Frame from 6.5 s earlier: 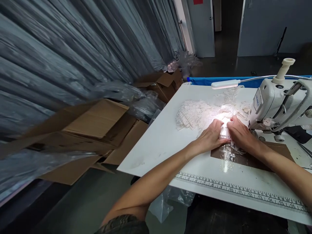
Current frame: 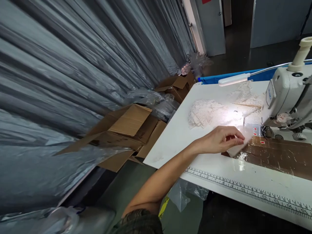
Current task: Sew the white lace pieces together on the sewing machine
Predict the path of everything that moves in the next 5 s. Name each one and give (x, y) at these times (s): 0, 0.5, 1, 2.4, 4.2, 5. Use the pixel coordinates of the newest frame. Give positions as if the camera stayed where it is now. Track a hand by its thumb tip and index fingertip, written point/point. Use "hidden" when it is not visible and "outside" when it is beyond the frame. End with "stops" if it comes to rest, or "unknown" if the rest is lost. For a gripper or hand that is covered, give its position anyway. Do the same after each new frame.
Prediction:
white lace piece: (240, 140) (251, 152) (262, 165) (192, 150) (190, 146) (190, 146)
white lace piece: hidden (228, 124) (228, 124) (222, 125) (242, 155) (253, 163)
left hand: (240, 138)/(242, 140) (250, 139)/(246, 139) (263, 148)/(273, 146) (191, 132)/(193, 130) (208, 101)/(210, 94) (257, 154)/(261, 157)

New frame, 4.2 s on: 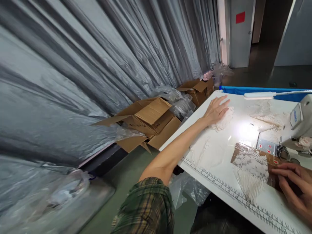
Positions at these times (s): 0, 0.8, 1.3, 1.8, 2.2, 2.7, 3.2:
white lace piece: (251, 170) (263, 181) (258, 165) (258, 164) (255, 162) stops
left hand: (228, 110)/(230, 104) (271, 171)/(275, 175) (261, 141)/(260, 143) (274, 166)/(272, 155) (272, 165)/(270, 165) stops

